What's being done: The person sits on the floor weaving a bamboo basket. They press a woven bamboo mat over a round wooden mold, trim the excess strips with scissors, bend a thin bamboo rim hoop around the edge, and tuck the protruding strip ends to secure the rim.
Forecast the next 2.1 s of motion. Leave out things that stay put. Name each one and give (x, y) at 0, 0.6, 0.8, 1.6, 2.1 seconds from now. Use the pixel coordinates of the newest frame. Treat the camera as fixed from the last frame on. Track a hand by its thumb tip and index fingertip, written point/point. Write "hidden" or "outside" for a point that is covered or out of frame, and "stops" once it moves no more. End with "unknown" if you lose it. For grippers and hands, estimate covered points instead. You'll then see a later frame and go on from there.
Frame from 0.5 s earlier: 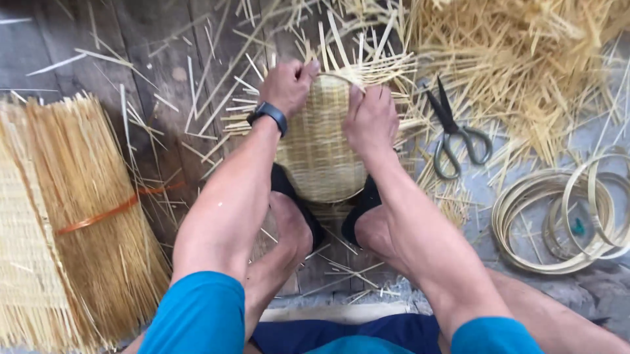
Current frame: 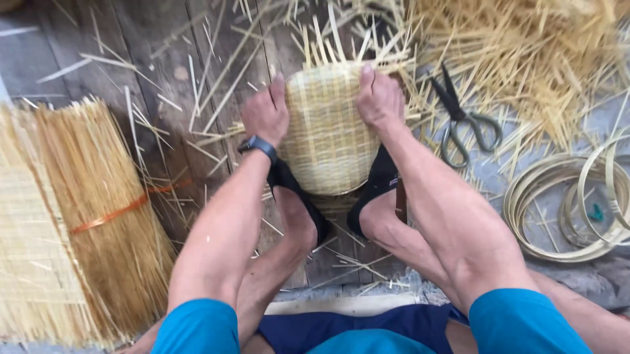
woven bamboo basket on round wooden mold: (327, 128) (344, 113) (359, 147) (319, 113) (331, 136)
black scissors: (461, 119) (461, 119) (461, 119) (438, 175) (400, 149)
left hand: (282, 81)/(278, 107) (346, 112)/(296, 100) (352, 190)/(360, 180) (350, 157)/(333, 96) (348, 160)/(327, 104)
right hand: (366, 71)/(363, 94) outside (534, 160)/(533, 164) (427, 186)/(440, 194) (403, 160)/(421, 160)

